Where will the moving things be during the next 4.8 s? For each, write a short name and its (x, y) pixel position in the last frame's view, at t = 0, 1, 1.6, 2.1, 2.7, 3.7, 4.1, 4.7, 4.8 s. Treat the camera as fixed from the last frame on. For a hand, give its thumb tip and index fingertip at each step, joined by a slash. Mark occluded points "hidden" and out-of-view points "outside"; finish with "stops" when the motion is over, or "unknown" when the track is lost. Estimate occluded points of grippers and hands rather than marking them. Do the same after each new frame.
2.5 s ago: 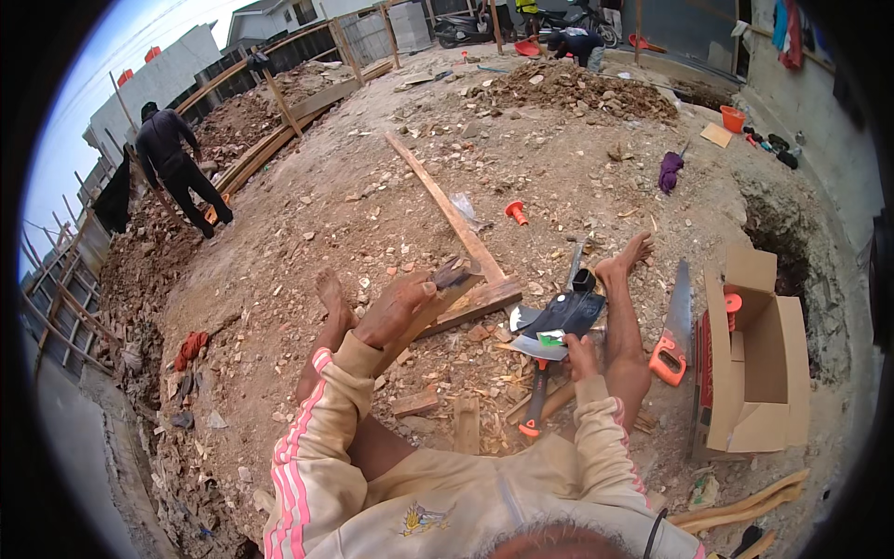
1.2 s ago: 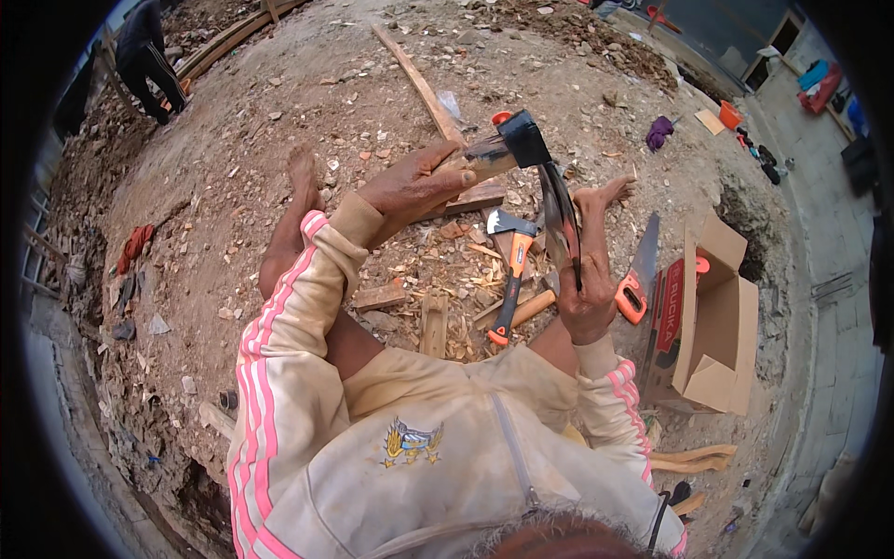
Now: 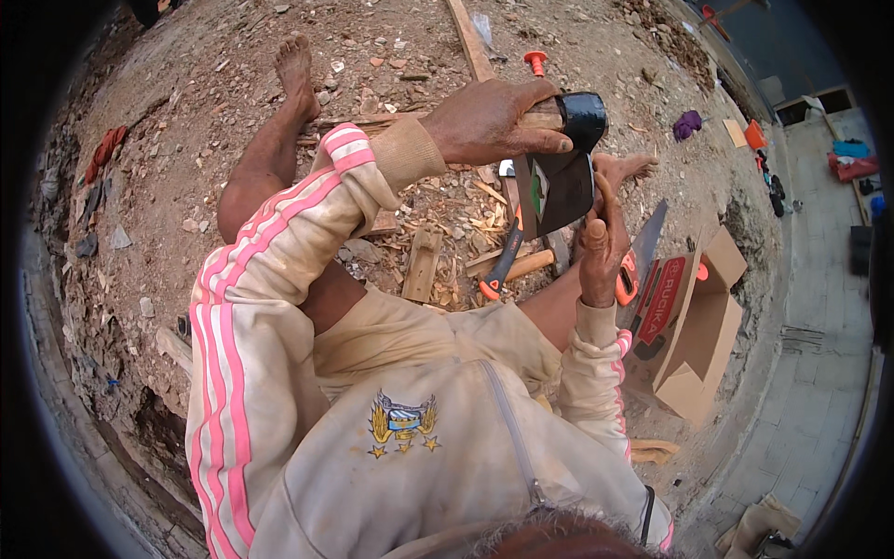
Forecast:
black metal hoe head: (562, 175) (517, 151) (482, 164) (470, 176) (564, 143) (490, 69) (405, 100) (393, 141) (390, 142)
long curved wooden handle: (538, 120) (406, 176) (464, 116) (376, 171) (530, 114) (276, 81) (336, 77) (328, 119) (325, 120)
left hand: (565, 153)/(548, 101) (501, 139)/(488, 137) (491, 130)/(476, 119) (485, 157)/(461, 129) (561, 144)/(543, 101) (418, 49)/outside (404, 96)/(407, 54) (393, 124)/(385, 102) (392, 123)/(382, 102)
right hand: (589, 221)/(596, 181) (514, 188)/(523, 179) (492, 171)/(494, 158) (481, 179)/(481, 169) (557, 161)/(565, 163) (476, 185)/(520, 93) (417, 126)/(419, 112) (439, 184)/(441, 169) (457, 187)/(454, 175)

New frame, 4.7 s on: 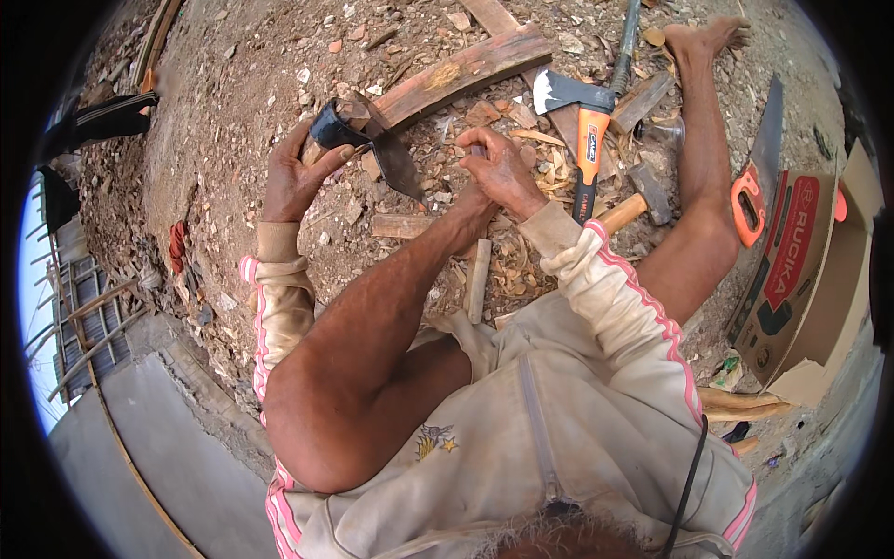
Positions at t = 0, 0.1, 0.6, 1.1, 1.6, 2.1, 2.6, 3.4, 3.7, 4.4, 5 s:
black metal hoe head: (380, 147) (378, 149) (447, 150) (462, 146) (471, 143) (453, 188) (466, 140) (464, 143) (429, 90) (492, 75) (491, 70)
long curved wooden handle: (313, 151) (311, 154) (280, 253) (290, 251) (289, 265) (290, 279) (324, 255) (313, 260) (215, 184) (281, 142) outside
small metal wedge: hidden hidden (524, 90) (569, 89) (598, 120) hidden hidden hidden hidden hidden hidden
left hand: (351, 150)/(336, 121) (350, 150)/(334, 123) (447, 111)/(408, 79) (466, 86)/(433, 62) (474, 86)/(448, 71) (520, 145)/(515, 107) (492, 155)/(470, 103) (488, 104)/(475, 72) (464, 44)/(458, 5) (538, 42)/(535, 8) (546, 24)/(531, 3)
right hand: (465, 159)/(462, 138) (488, 156)/(482, 137) (520, 70)/(516, 62) (578, 92)/(563, 66) (602, 136)/(594, 122) (512, 74)/(516, 69) (525, 64)/(533, 62) (496, 56)/(503, 53) outside (559, 5)/(564, 8) (566, 21)/(571, 25)

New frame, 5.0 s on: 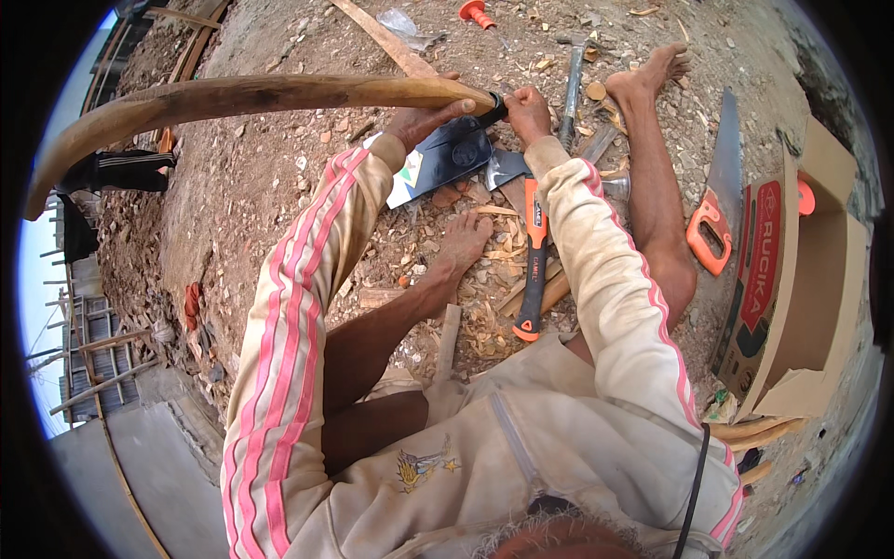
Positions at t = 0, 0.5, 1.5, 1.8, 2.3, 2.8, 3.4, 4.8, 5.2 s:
black metal hoe head: (444, 157) (435, 160) (416, 132) (404, 139) (410, 141) (407, 143) (413, 145) (409, 153) (410, 152)
long curved wooden handle: (244, 95) (237, 102) (394, 78) (384, 86) (325, 73) (257, 83) (363, 77) (303, 114) (308, 112)
small metal wedge: hidden hidden (525, 96) (534, 106) (555, 130) (543, 132) (514, 99) hidden hidden
left hand: (480, 108)/(471, 87) (449, 105)/(442, 99) (467, 97)/(459, 89) (473, 102)/(463, 92) (473, 101)/(468, 93) (469, 104)/(460, 93) (483, 107)/(476, 101) (477, 114)/(467, 100) (483, 113)/(469, 98)
right hand: (512, 94)/(519, 96) (500, 100)/(505, 98) (528, 93)/(519, 91) (530, 90)/(523, 92) (562, 138)/(552, 127) (550, 136)/(551, 127) (517, 97)/(522, 97) (558, 135)/(574, 116) (565, 87)/(569, 83)

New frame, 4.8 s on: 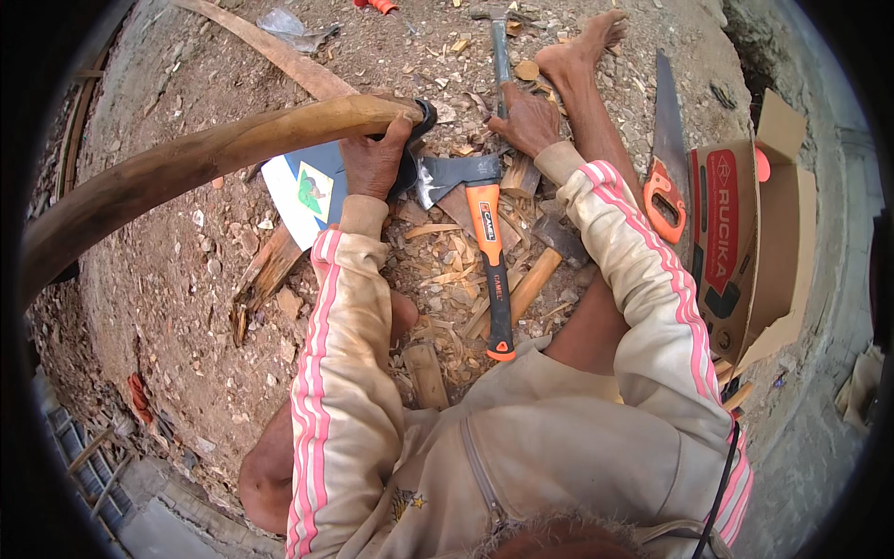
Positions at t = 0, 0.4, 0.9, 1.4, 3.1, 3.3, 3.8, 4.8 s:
long curved wooden handle: (189, 161) (195, 157) (234, 121) (199, 122) (206, 150) (214, 142) (217, 129) (179, 152)
thin flat wood strip: (506, 291) (506, 291) (506, 291) (506, 291) (506, 291) (506, 291) (506, 291) (548, 223)
right hand: (494, 122)/(508, 98) (496, 67)/(498, 61) (563, 143)/(560, 131) (561, 168)/(556, 155) (558, 128)/(568, 116) (545, 126)/(561, 109) (494, 239)/(508, 232) (571, 209)/(565, 207)

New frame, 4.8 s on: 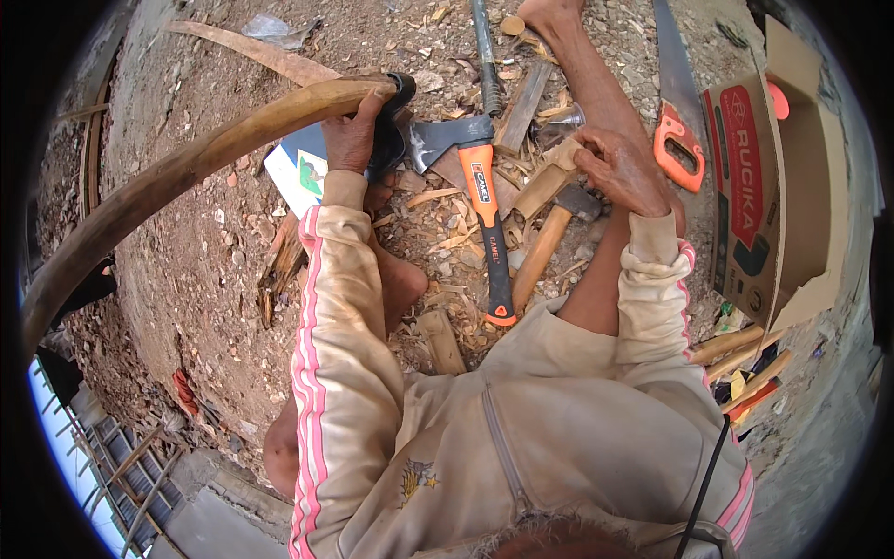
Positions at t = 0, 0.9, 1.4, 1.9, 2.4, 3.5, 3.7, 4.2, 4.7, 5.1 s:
black metal hoe head: (313, 157) (322, 160) (319, 156) (306, 155) (317, 158) (329, 173) (325, 174) (291, 189) stops
long curved wooden handle: (182, 165) (155, 185) (175, 171) (167, 161) (195, 128) (160, 195) (162, 204) (139, 236) (165, 197) (141, 207)
orange and black hatchet: (485, 203) (485, 203) (485, 203) (485, 203) (485, 203) (485, 203) (485, 203) (485, 203) (485, 208) (518, 101)
thin flat wood strip: (548, 179) (521, 218) stops
left hand: (380, 92)/(366, 82) (393, 90)/(378, 81) (389, 91)/(373, 81) (353, 79)/(336, 78) (369, 74)/(357, 76) (330, 102)/(320, 103) (320, 110)/(305, 106) (333, 109)/(321, 109) (330, 105)/(329, 103) (325, 102)/(324, 102)
right hand: (570, 162)/(566, 160) (525, 162)/(535, 163) (519, 142)/(532, 144) (516, 158)/(526, 158) (513, 157)/(518, 155) (507, 166)/(513, 162) (506, 166)/(512, 162) (505, 164)/(510, 162) (491, 239)/(512, 182) (529, 129)/(530, 97)

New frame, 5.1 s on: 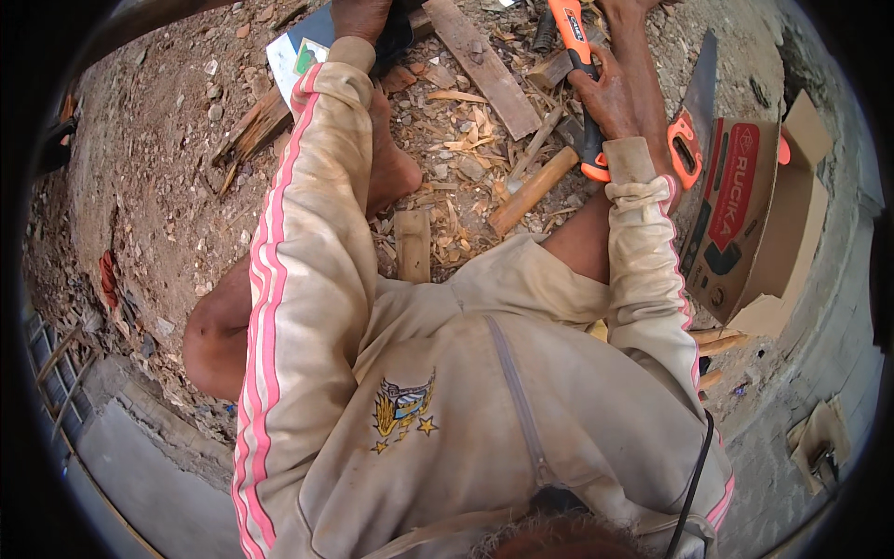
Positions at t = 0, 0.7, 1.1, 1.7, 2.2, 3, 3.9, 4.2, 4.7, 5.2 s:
black metal hoe head: (319, 39) (322, 39) (319, 35) (322, 38) (319, 38) (331, 40) (315, 42) (317, 38) (312, 47) (346, 41)
long curved wooden handle: (154, 14) outside (204, 7) (219, 2) (180, 16) (176, 19) (131, 41) (158, 23) (172, 20) (165, 19)
orange and black hatchet: (576, 45) outside stops
weathered grey-brown wood block: (553, 70) (553, 70) (582, 67) (623, 41) (565, 55) stops
short pale wood block: hidden hidden hidden hidden hidden (682, 187) (698, 158) (644, 65) (565, 56) (547, 70)
left hand: outside outside outside outside outside outside outside outside outside (508, 74)/(494, 42)
right hand: (568, 74)/(576, 51) (564, 87)/(568, 67) (576, 90)/(574, 68) (646, 61)/(640, 49) (578, 71)/(583, 56) (596, 184)/(596, 165) (692, 162)/(690, 150) (659, 81)/(646, 54) (578, 68)/(571, 44) (546, 93)/(544, 63)

